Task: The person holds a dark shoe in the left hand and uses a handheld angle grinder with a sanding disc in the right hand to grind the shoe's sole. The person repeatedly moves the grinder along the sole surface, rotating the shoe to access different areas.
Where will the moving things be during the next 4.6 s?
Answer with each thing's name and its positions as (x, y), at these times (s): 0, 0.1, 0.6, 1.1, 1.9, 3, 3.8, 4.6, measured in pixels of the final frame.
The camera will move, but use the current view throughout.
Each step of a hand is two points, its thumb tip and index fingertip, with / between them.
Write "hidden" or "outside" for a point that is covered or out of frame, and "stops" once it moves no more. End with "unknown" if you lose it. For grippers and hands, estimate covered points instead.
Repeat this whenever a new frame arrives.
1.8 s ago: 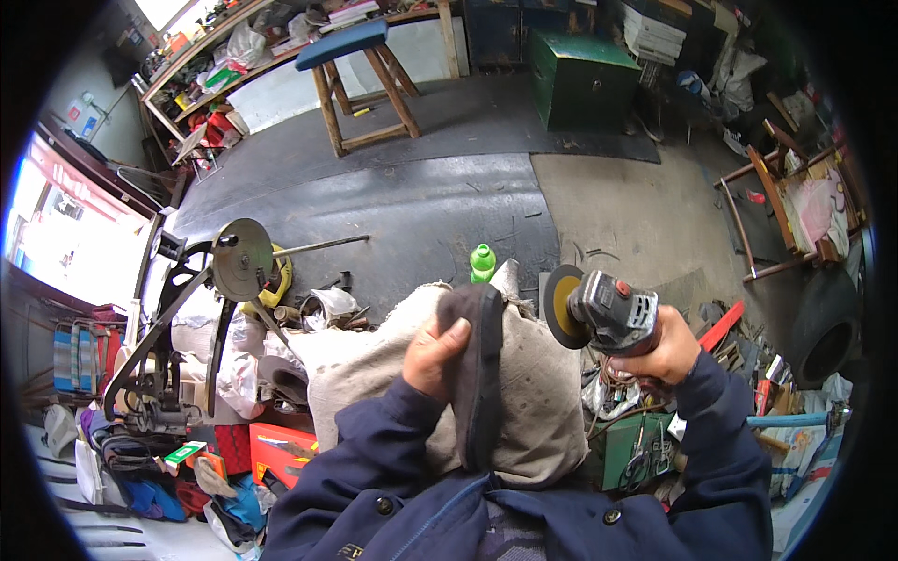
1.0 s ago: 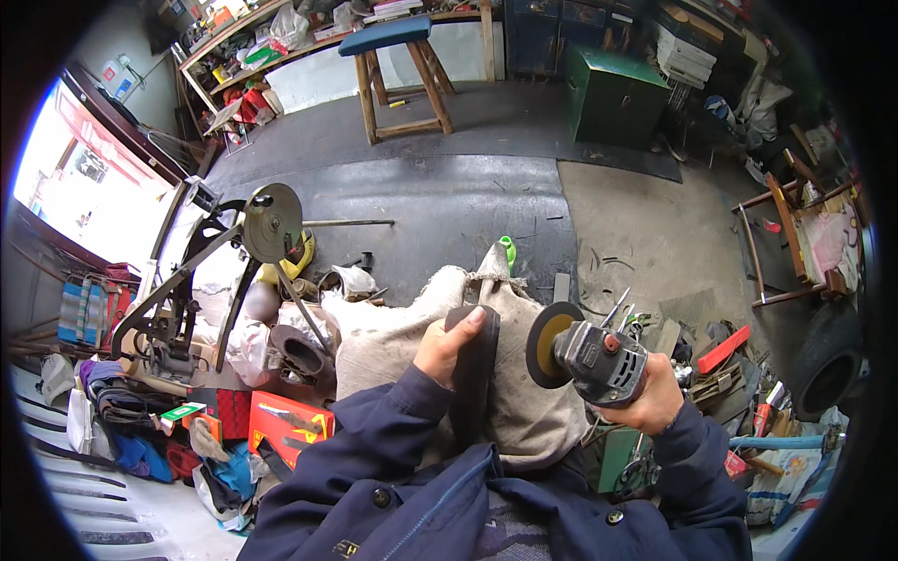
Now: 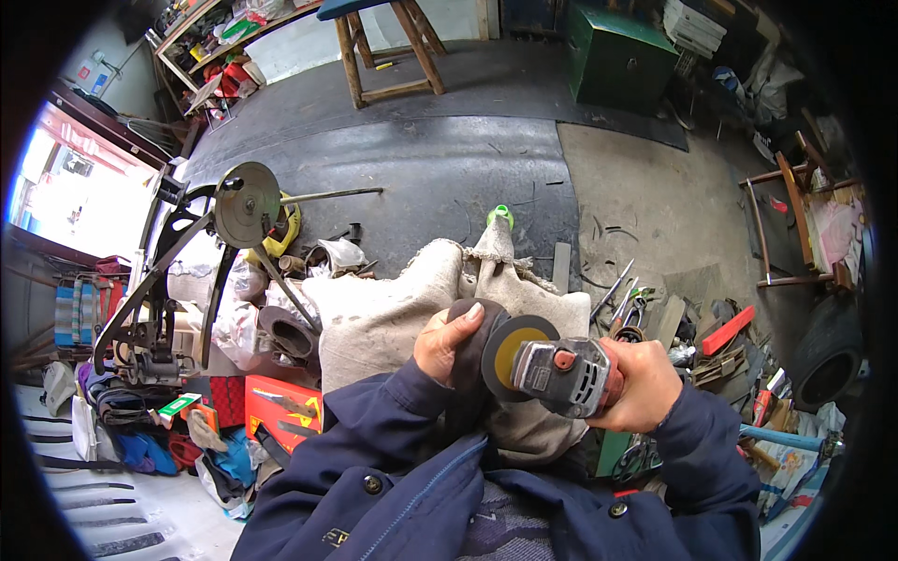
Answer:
dark suede shoe: (469, 362) (472, 361) (476, 361) (475, 361) (469, 358) (421, 341) stops
angle grinder with sanding disc: (558, 372) (566, 364) (580, 361) (580, 340) (591, 341) (511, 373) (518, 365) (524, 359)
left hand: (474, 307)/(498, 308) (475, 307)/(499, 307) (475, 310)/(498, 311) (475, 312)/(500, 311) (463, 322)/(486, 313) (403, 302)/(433, 304) (408, 307)/(436, 310) (413, 312)/(440, 314)
right hand: (579, 415)/(584, 365) (585, 408)/(589, 360) (594, 408)/(592, 358) (592, 392)/(586, 359) (600, 399)/(591, 353) (541, 406)/(543, 362) (549, 413)/(544, 361) (555, 410)/(552, 368)

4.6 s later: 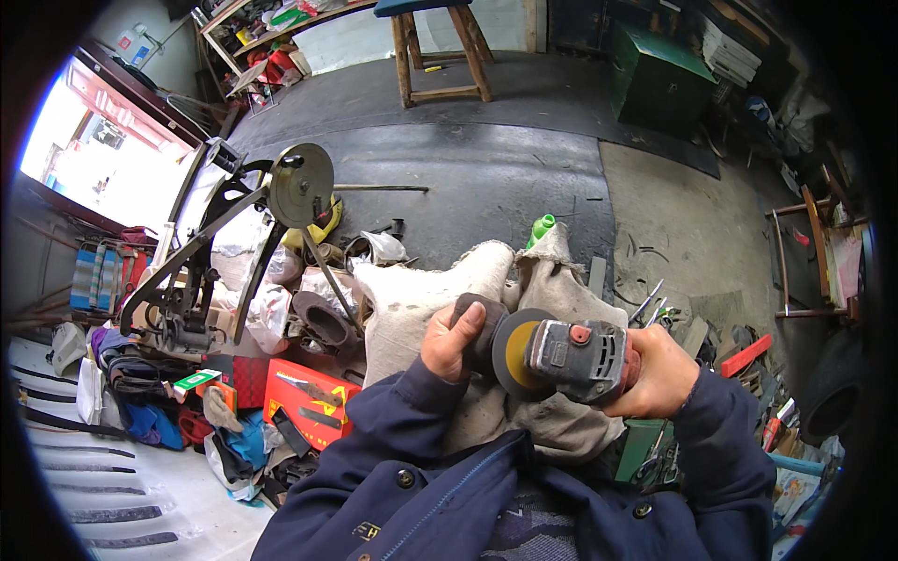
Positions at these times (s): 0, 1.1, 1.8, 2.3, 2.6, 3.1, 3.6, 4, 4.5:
dark suede shoe: (481, 337) (472, 327) (470, 320) (476, 331) (478, 332) stops
angle grinder with sanding disc: (572, 358) (549, 353) (550, 343) (562, 321) (571, 339) (572, 332) (566, 365) (587, 341) (585, 343)
left hand: (472, 304)/(495, 309) (447, 286)/(479, 289) (438, 278)/(479, 276) (455, 287)/(488, 292) (453, 290)/(487, 295) (459, 299)/(490, 302) (463, 313)/(491, 311) (465, 316)/(492, 315) (464, 322)/(495, 319)
right hand: (598, 407)/(596, 368) (578, 382)/(587, 340) (575, 383)/(583, 331) (587, 371)/(585, 324) (591, 389)/(593, 343) (590, 386)/(587, 345) (595, 413)/(592, 365) (598, 396)/(596, 361) (601, 398)/(597, 361)

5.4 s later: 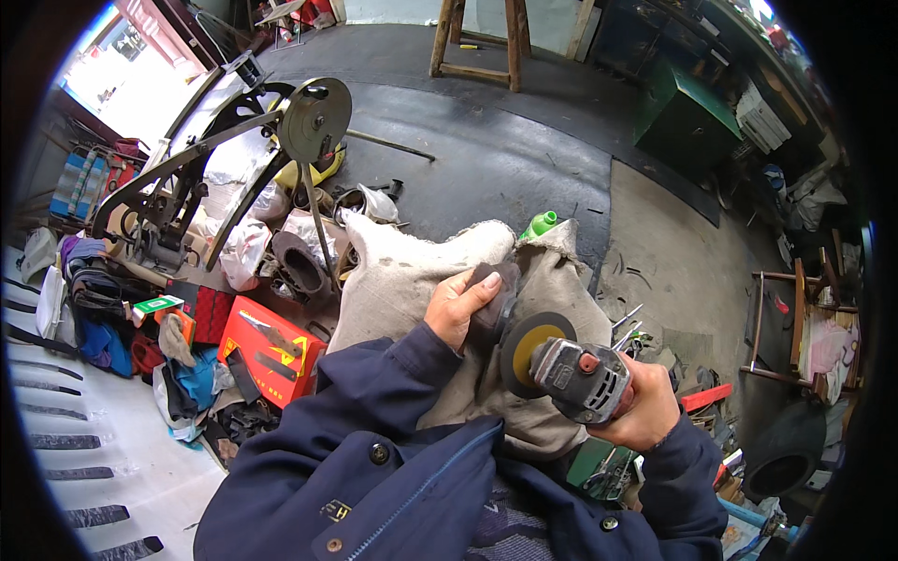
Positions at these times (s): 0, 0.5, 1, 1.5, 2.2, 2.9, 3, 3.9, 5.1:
dark suede shoe: (495, 302) (493, 305) (546, 248) (580, 268) (595, 267) stops
angle grinder with sanding disc: (574, 374) (563, 364) (636, 344) (630, 364) (624, 354) (646, 345) (635, 356) (623, 366) (639, 348)
left hand: (491, 276)/(510, 273) (492, 282)/(509, 275) (523, 250)/(549, 232) (575, 225)/(591, 245) (595, 238)/(600, 260) (597, 249)/(606, 264) (598, 249)/(606, 265) (595, 258)/(603, 270) (590, 256)/(601, 265)
right hand: (580, 422)/(590, 371) (578, 410)/(582, 360) (619, 401)/(625, 355) (623, 413)/(642, 366) (624, 404)/(649, 363) (635, 402)/(647, 363) (629, 408)/(643, 365) (621, 419)/(629, 371) (626, 404)/(637, 365)

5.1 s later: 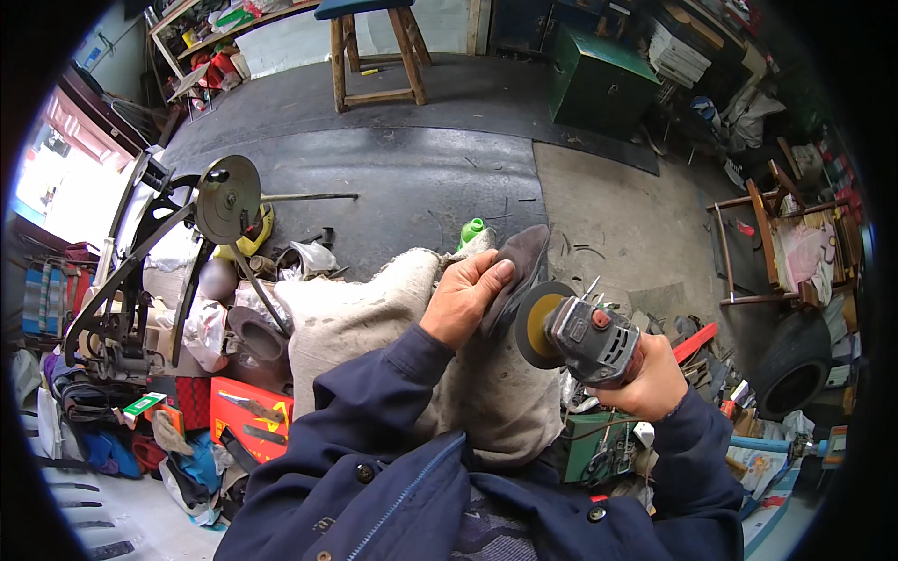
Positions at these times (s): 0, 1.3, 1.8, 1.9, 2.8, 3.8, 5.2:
angle grinder with sanding disc: (586, 337) (548, 382) (574, 355) (563, 370) (548, 381) (570, 351) (549, 375)
left hand: (508, 262)/(524, 266) (500, 284)/(512, 286) (499, 285)/(514, 283) (499, 286)/(512, 283) (496, 292)/(509, 287) (491, 294)/(504, 288) (490, 296)/(501, 292)
right hand: (588, 395)/(590, 353) (566, 426)/(577, 381) (579, 412)/(576, 366) (572, 420)/(573, 369) (567, 426)/(575, 377) (574, 403)/(579, 365) (569, 418)/(575, 376)

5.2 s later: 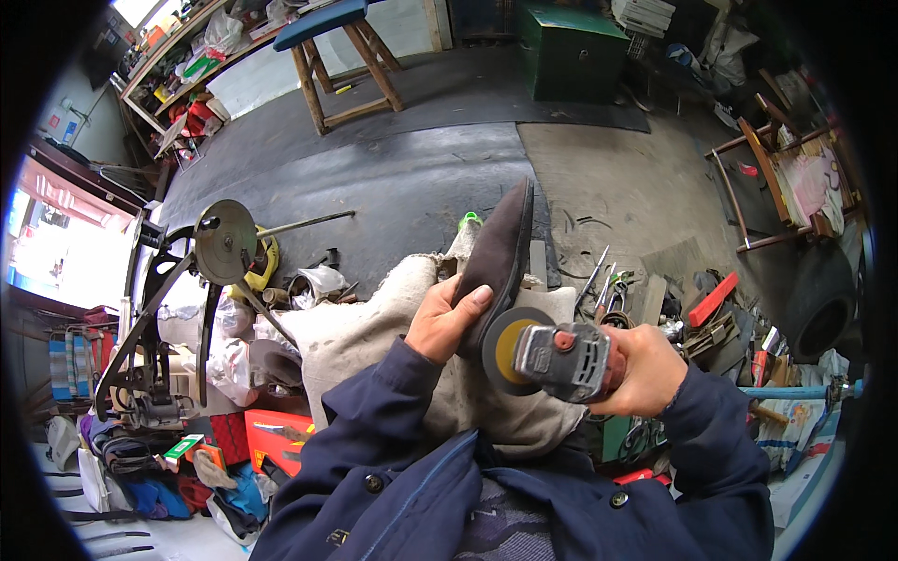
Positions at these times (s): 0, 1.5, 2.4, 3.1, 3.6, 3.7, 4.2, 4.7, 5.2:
angle grinder with sanding disc: (558, 359) (559, 345) (570, 325) (570, 332) (579, 330) (590, 333) (602, 343) (573, 371) (584, 338)
left hand: (484, 290)/(497, 283) (478, 295)/(494, 282) (475, 295)/(491, 279) (475, 297)/(490, 282) (460, 281)/(477, 270) (457, 275)/(473, 266) (463, 264)/(487, 262) (490, 274)/(509, 268) (499, 277)/(516, 270)
right hand: (585, 401)/(586, 356) (585, 390)/(585, 344) (588, 375)/(596, 342) (587, 380)/(594, 347) (597, 379)/(597, 343) (596, 384)/(596, 350) (595, 396)/(594, 366) (583, 417)/(583, 362) (591, 391)/(595, 344)

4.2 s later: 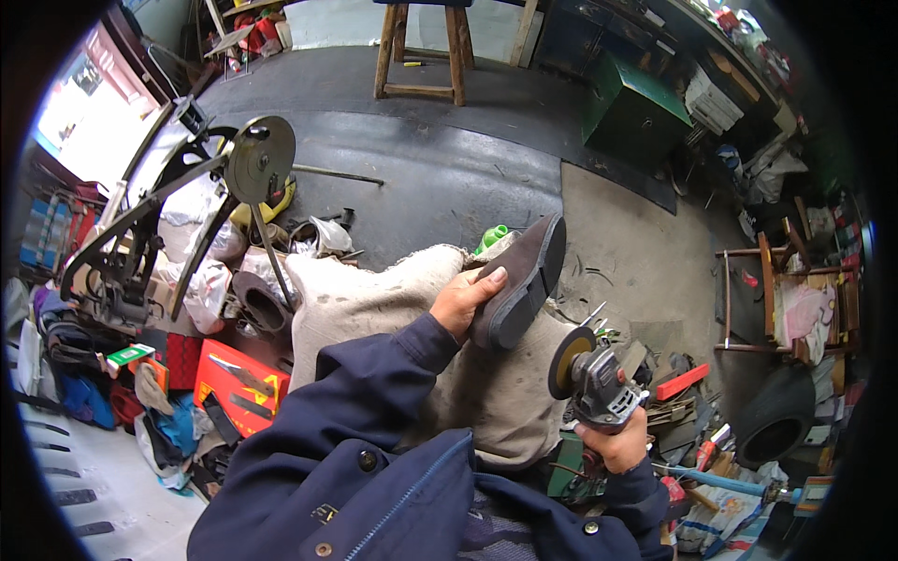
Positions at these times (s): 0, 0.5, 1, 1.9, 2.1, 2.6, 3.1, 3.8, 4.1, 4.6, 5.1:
dark suede shoe: (518, 280) (533, 280) (540, 279) (534, 281) (534, 281) (532, 282) stops
angle grinder with sanding disc: (598, 383) (569, 399) (587, 372) (596, 362) (576, 391) (589, 364) (567, 380) (554, 382) (583, 355) (580, 356) (572, 362)
left hand: (500, 270)/(516, 276) (524, 288)/(539, 289) (531, 294)/(544, 293) (527, 294)/(541, 290) (524, 295)/(538, 294) (518, 297)/(532, 296) (515, 301)/(528, 297) (506, 300)/(518, 297) stops
right hand: (578, 428)/(583, 401) (565, 444)/(580, 394) (580, 422)/(594, 381) (586, 417)/(594, 377) (576, 434)/(586, 388) (582, 417)/(588, 378) (573, 427)/(585, 383) (569, 430)/(587, 390) (582, 406)/(591, 376) stops

